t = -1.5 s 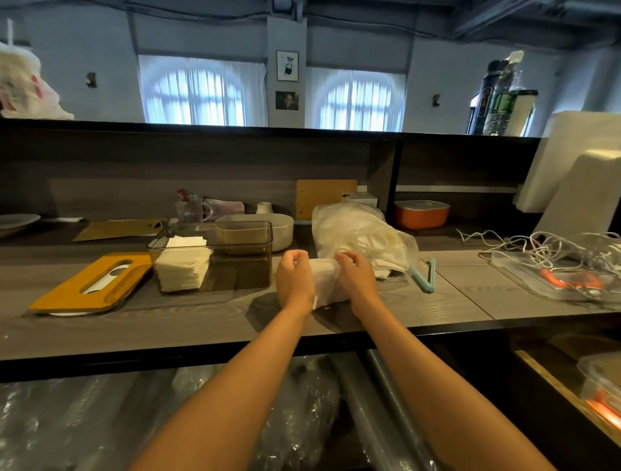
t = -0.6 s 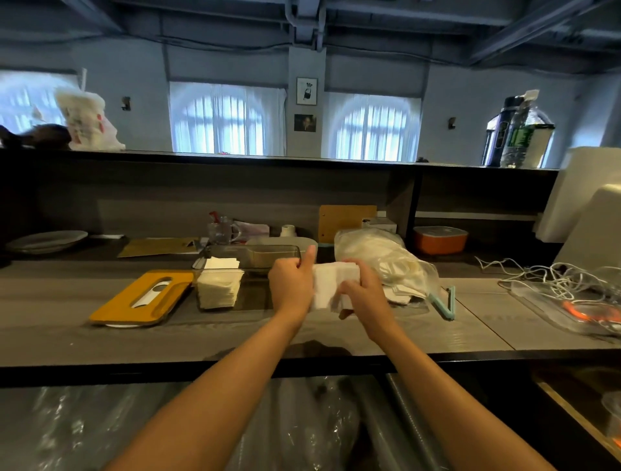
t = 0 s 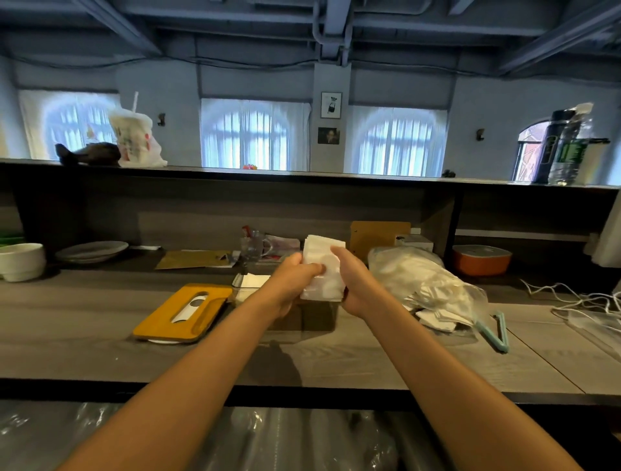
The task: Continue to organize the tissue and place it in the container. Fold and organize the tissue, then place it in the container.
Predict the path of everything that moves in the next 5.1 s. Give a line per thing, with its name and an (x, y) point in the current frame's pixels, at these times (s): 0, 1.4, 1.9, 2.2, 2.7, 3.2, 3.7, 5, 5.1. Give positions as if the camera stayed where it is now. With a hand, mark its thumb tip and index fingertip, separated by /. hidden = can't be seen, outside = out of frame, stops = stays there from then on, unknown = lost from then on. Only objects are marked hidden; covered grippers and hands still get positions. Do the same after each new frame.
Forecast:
folded stack of white tissues: (323, 269) (293, 306) stops
clear plastic bag of tissues: (425, 287) (425, 287) (425, 287) (425, 287) (425, 287) (426, 287) (412, 285) stops
left hand: (323, 264)/(316, 258) (244, 247)/(246, 251) (248, 235)/(251, 242) (269, 212)/(276, 213) (425, 294)/(418, 278) (428, 268)/(426, 260) (402, 260)/(408, 273) (381, 273)/(391, 278) (381, 272)/(391, 277)
right hand: (329, 251)/(329, 262) (290, 269)/(299, 282) (289, 256)/(294, 286) (319, 219)/(303, 233) (462, 278)/(433, 295) (454, 258)/(437, 275) (433, 263)/(421, 276) (411, 277)/(400, 287) (410, 278)/(400, 289)

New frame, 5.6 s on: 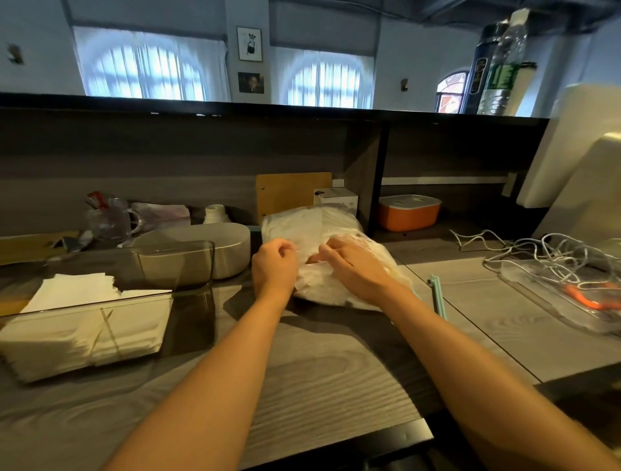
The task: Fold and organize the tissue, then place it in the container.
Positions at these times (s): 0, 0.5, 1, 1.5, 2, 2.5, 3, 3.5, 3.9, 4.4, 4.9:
clear plastic bag of tissues: (325, 254) (331, 256) (335, 265) (331, 261) (320, 265) (318, 270) (313, 266) (317, 278) (324, 267) (336, 291) (336, 291)
loose bunch of white tissues: hidden hidden hidden hidden (317, 239) (324, 255) (332, 237) (323, 208) (317, 145) (281, 283) (290, 293)
left hand: (284, 245)/(295, 244) (298, 251)/(308, 248) (333, 314)/(313, 269) (321, 300)/(306, 259) (276, 241)/(280, 229) (308, 261)/(311, 254) (300, 249)/(302, 262) (276, 241)/(301, 244) (251, 239)/(272, 238) (233, 248)/(284, 251) (302, 286)/(297, 276)
right hand: (321, 242)/(308, 261) (320, 264)/(313, 266) (335, 262)/(326, 276) (325, 268)/(328, 265) (326, 227)/(325, 221) (315, 236)/(315, 234) (331, 206)/(334, 206) (354, 168)/(357, 172) (344, 101)/(349, 114) (285, 234)/(294, 242) (304, 226)/(302, 243)

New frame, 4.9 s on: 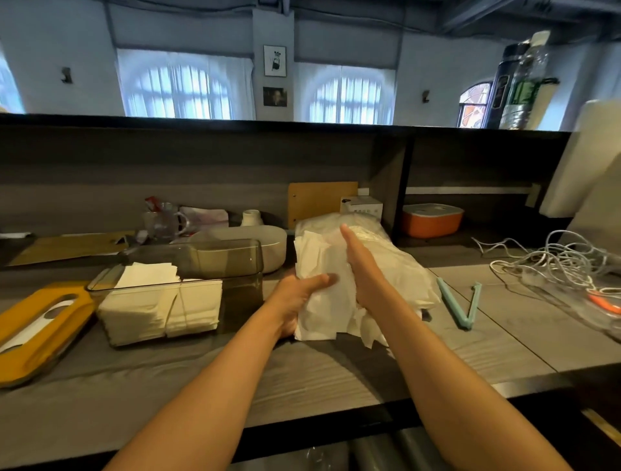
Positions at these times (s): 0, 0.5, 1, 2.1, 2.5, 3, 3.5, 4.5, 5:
loose bunch of white tissues: (324, 286) (311, 278) (314, 284) (320, 282) (314, 279) (319, 273) (322, 278) (312, 277) (306, 272)
left hand: (337, 279)/(330, 272) (313, 268)/(319, 266) (317, 272)/(321, 268) (305, 252)/(323, 260) (318, 271)/(307, 268) (297, 253)/(309, 258) (331, 269)/(325, 266) (296, 249)/(318, 256) (312, 262)/(300, 258)
right hand: (338, 227)/(334, 244) (386, 222)/(361, 237) (369, 326)/(366, 304) (323, 225)/(320, 220) (335, 250)/(333, 231) (351, 223)/(347, 222) (337, 234)/(338, 241) (329, 243)/(327, 252) (330, 236)/(327, 231)

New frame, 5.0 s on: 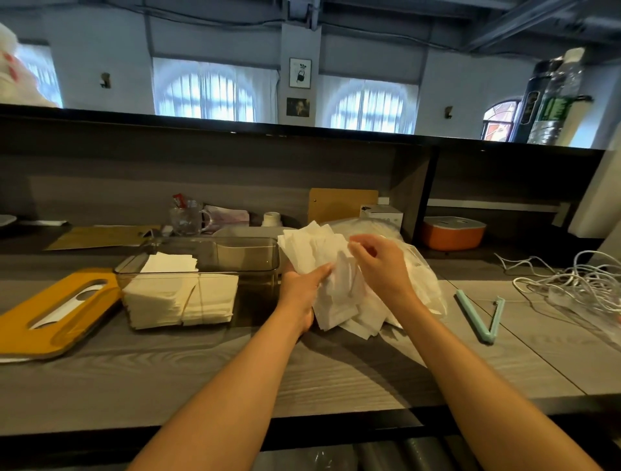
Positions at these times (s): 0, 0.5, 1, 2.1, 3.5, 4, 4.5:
loose bunch of white tissues: (325, 274) (334, 273) (334, 274) (335, 260) (330, 260) (341, 253) (341, 260)
left hand: (332, 265)/(319, 260) (327, 256)/(328, 251) (308, 250)/(333, 253) (321, 259)/(321, 250) (299, 246)/(308, 245) (307, 250)/(327, 252) (312, 239)/(333, 247)
right hand: (351, 240)/(348, 234) (338, 248)/(340, 247) (346, 232)/(351, 222) (362, 234)/(365, 227) (355, 251)/(359, 251) (374, 219)/(371, 221) (357, 238)/(356, 238)

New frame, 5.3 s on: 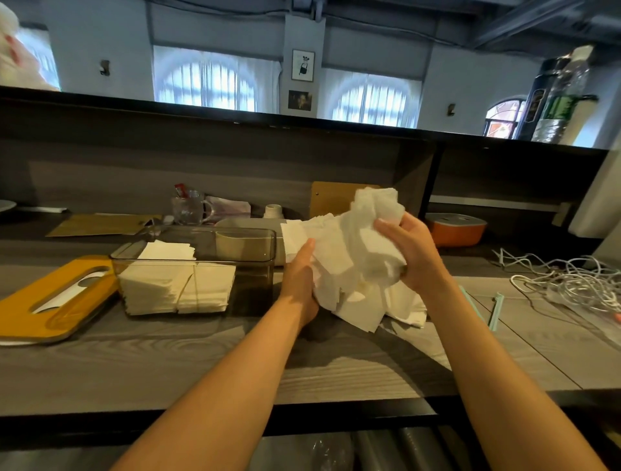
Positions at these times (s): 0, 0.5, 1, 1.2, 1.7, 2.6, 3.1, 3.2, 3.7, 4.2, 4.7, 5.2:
loose bunch of white tissues: (346, 248) (336, 260) (350, 250) (353, 252) (339, 272) (356, 257) (362, 251) (366, 247) (352, 264) (359, 251) (338, 243) (339, 252)
left hand: (313, 239)/(324, 240) (310, 240)/(327, 246) (323, 244)/(337, 252) (315, 233)/(347, 242) (307, 235)/(356, 255) (347, 261)/(357, 262) (336, 254)/(348, 256) (331, 251)/(342, 252) (308, 232)/(343, 253) (327, 250)/(341, 250) (310, 238)/(319, 233) (320, 242)/(329, 241)
right hand: (371, 219)/(372, 211) (340, 244)/(342, 240) (399, 205)/(385, 203) (391, 206)/(381, 201) (336, 252)/(342, 233) (360, 233)/(361, 230) (369, 224)/(372, 228) (385, 220)/(386, 221) (353, 245)/(354, 238) (374, 224)/(379, 215) (351, 226)/(353, 226) (347, 235)/(351, 228)

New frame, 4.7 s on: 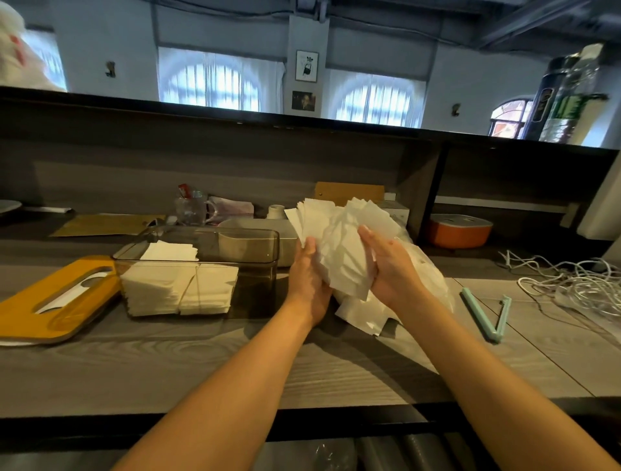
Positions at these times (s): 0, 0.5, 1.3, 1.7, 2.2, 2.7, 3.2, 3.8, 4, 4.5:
loose bunch of white tissues: (342, 245) (343, 254) (334, 254) (339, 252) (345, 254) (345, 254) (343, 260) (337, 255) (333, 246) (339, 260)
left hand: (314, 239)/(323, 234) (324, 244)/(333, 242) (310, 235)/(320, 235) (303, 237)/(318, 239) (317, 242)/(319, 246) (311, 229)/(343, 237) (357, 258)/(355, 253) (342, 251)/(348, 246) (329, 242)/(336, 227) (332, 252)/(339, 249)
right hand: (355, 227)/(357, 227) (350, 237)/(355, 229) (343, 240)/(346, 234) (361, 236)/(364, 232) (357, 239)/(366, 239) (350, 230)/(357, 224) (353, 235)/(348, 233) (377, 221)/(371, 211) (404, 214)/(370, 229) (390, 225)/(390, 223)

